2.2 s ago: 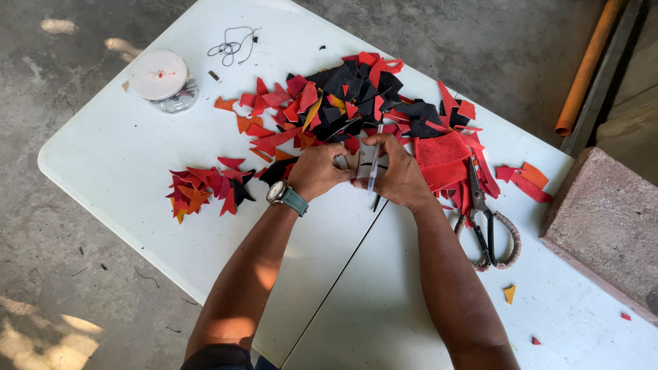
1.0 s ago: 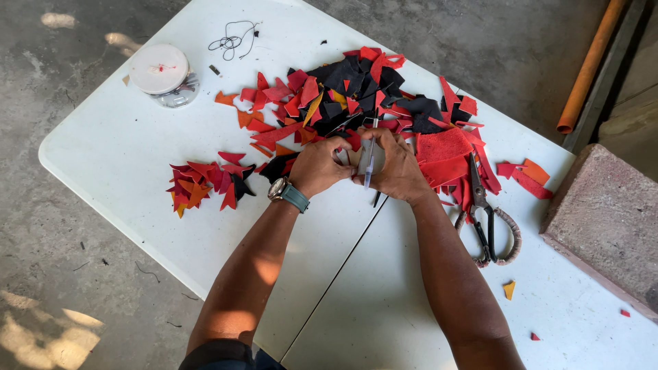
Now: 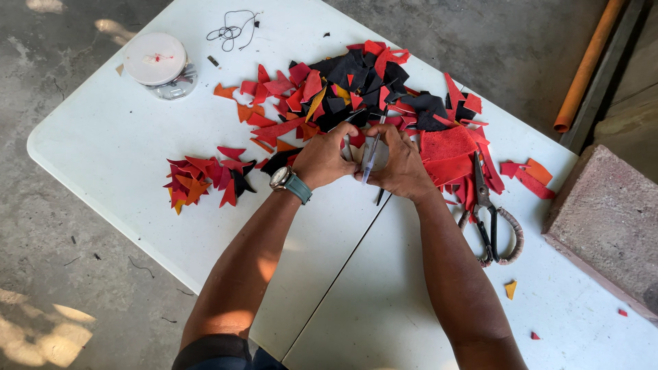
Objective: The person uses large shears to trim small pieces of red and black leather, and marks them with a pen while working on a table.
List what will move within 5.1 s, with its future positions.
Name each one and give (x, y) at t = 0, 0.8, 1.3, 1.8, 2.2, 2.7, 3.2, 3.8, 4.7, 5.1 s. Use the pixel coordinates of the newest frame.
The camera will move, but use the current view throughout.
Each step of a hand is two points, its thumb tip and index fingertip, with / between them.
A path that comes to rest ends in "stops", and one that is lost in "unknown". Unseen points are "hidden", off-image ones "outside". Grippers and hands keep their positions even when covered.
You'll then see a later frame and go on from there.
clear ballpoint pen: (374, 147) (373, 149) (373, 149) (373, 151) (376, 146) (386, 140) (387, 140) (387, 141) (380, 147) (388, 141)
left hand: (360, 169)/(354, 135) (360, 169)/(353, 132) (360, 169)/(355, 133) (360, 168)/(359, 150) (332, 167)/(360, 154) (333, 172)/(363, 146) (334, 173)/(361, 146) (351, 167)/(356, 150) (360, 169)/(356, 154) (360, 170)/(357, 148)
right hand: (356, 184)/(371, 135) (357, 183)/(371, 134) (357, 184)/(371, 135) (357, 185)/(371, 134) (383, 172)/(373, 134) (387, 162)/(384, 132) (387, 161)/(385, 131) (382, 162)/(387, 131) (372, 170)/(381, 135) (376, 162)/(387, 133)

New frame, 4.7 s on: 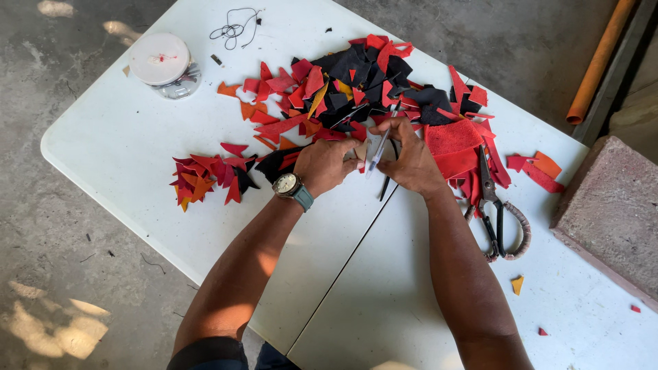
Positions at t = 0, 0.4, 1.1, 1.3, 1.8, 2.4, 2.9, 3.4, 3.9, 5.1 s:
clear ballpoint pen: (382, 142) (390, 136) (381, 140) (376, 144) (371, 156) (370, 158) (401, 145) (395, 145) (385, 147) (381, 157)
left hand: (362, 164)/(358, 149) (363, 166)/(359, 142) (352, 163)/(358, 163) (357, 161)/(357, 148) (361, 173)/(358, 150) (362, 169)/(355, 145) (361, 168)/(359, 143) (363, 168)/(359, 153) (364, 171)/(361, 151) (358, 165)/(359, 142)
right hand: (375, 165)/(383, 129) (379, 156)/(390, 127) (370, 174)/(377, 132) (364, 174)/(378, 130) (365, 189)/(369, 136) (364, 193)/(371, 139) (382, 155)/(404, 128) (381, 161)/(395, 133) (370, 173)/(384, 138) (377, 175)/(374, 151)

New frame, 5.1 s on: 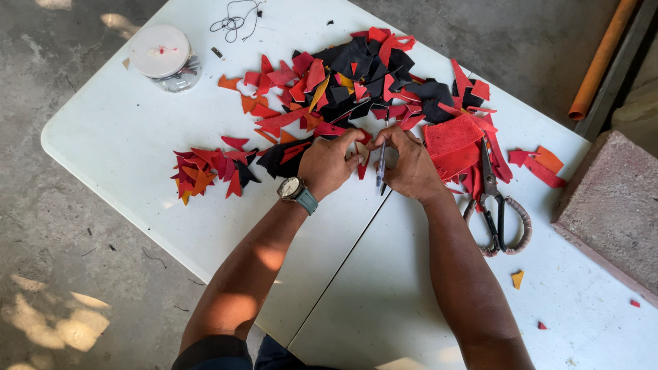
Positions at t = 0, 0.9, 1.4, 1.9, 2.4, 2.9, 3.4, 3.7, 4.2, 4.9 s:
clear ballpoint pen: (383, 151) (395, 104) (379, 109) (381, 109) (378, 111) (386, 108) (406, 111) (400, 119) (395, 121) (392, 131)
small red leather piece: (363, 164) (368, 151) (367, 150) (368, 150) (367, 150) (368, 154) (368, 157) (366, 162) stops
left hand: (361, 159)/(361, 137) (355, 174)/(360, 151) (357, 176)/(359, 164) (356, 176)/(359, 160) (356, 176)/(360, 153) (356, 177)/(356, 173) (362, 160)/(358, 166) (361, 156)/(361, 161) (365, 154)/(365, 160) (365, 153)/(362, 157)
right hand: (380, 170)/(377, 145) (375, 116)/(375, 118) (363, 123)/(370, 126) (364, 122)/(370, 124) (365, 125)/(369, 127) (370, 123)/(378, 125) (387, 121)/(393, 124) (384, 129)/(388, 130) (380, 134)/(384, 131) (376, 145)/(380, 142)

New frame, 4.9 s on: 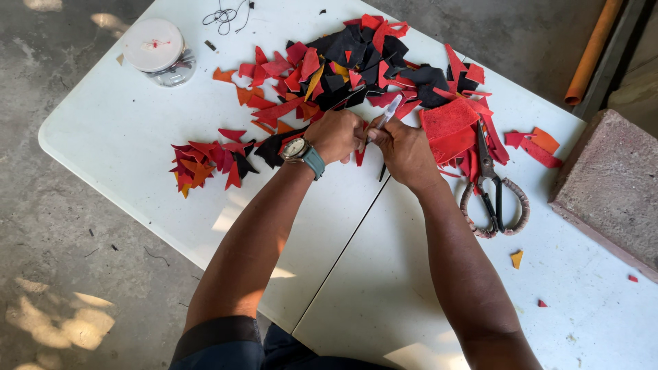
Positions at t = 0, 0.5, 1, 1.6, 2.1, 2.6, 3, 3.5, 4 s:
clear ballpoint pen: (385, 117) (383, 121) (383, 128) (374, 137) (416, 85) (356, 101) (350, 102) (350, 103) (365, 89)
left hand: (359, 141)/(356, 145) (363, 137)/(359, 141) (358, 136)/(359, 141) (354, 130)/(353, 135) (375, 134)/(374, 135) (403, 141)/(400, 125) (415, 138)/(401, 121) (412, 142)/(400, 121) (400, 146)/(397, 136)
right hand: (370, 131)/(373, 129) (367, 138)/(373, 134) (365, 142)/(369, 137) (362, 149)/(366, 144) (389, 96)/(392, 94) (352, 121)/(356, 121) (352, 123)/(355, 123) (352, 119)/(354, 121) (361, 101)/(362, 104)

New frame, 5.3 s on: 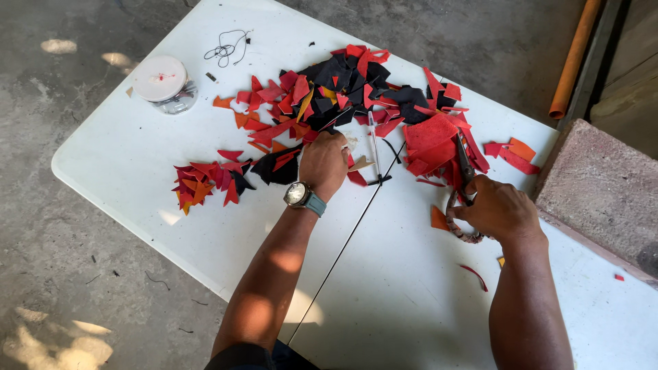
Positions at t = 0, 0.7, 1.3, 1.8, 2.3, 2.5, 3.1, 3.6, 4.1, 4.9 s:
large shears with wrapped handles: (467, 180) (472, 178) (457, 161) (380, 184) (379, 186) (381, 185) (402, 179) (438, 166) (392, 183) (382, 186)
small red leather piece: (354, 171) (348, 172) (324, 151) (337, 117) (347, 130) (357, 135) (361, 147) (376, 158) (365, 122) (369, 126)
left hand: (347, 149)/(343, 142) (345, 169)/(340, 166) (320, 152)/(316, 146) (326, 122)/(317, 114) (361, 130)/(351, 125) (370, 135)/(356, 140) (376, 151)/(370, 148) (379, 163)/(357, 143) (367, 142)/(363, 122) (375, 144)/(369, 124)
right hand: (449, 215)/(470, 195) (475, 213)/(495, 188) (431, 175)/(444, 178) (363, 197)/(384, 206) (362, 202)/(361, 207) (363, 203)/(363, 210) (377, 190)/(377, 206) (387, 187)/(404, 184) (374, 200)/(376, 205) (362, 200)/(365, 196)

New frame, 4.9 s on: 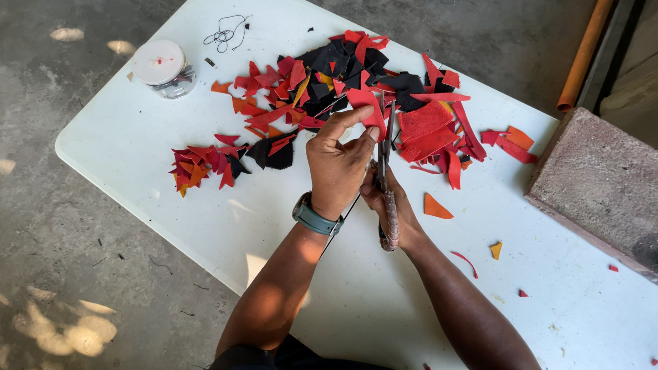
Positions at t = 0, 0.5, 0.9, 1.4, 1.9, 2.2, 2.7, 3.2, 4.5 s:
large shears with wrapped handles: (383, 173) (385, 171) (383, 170) (382, 172) (392, 173) (392, 173) (421, 155) (453, 145) (389, 173)
small red leather piece: (369, 111) (365, 111) (363, 110) (362, 111) (377, 133) (380, 132) (370, 143) (390, 156) (382, 125)
left hand: (375, 129)/(370, 109) (370, 130)/(365, 106) (364, 123)/(356, 96) (357, 111)/(351, 101) (379, 137)/(376, 132) (379, 137)/(376, 131) (370, 145)/(372, 137) (384, 168)/(378, 152) (373, 130)/(366, 122)
right hand: (364, 188)/(367, 184) (369, 190)/(374, 195) (366, 190)/(372, 201) (363, 193)/(366, 197) (377, 192)/(377, 193) (373, 190)/(376, 195) (391, 167)/(391, 179) (401, 161)/(419, 164) (372, 194)/(374, 192)

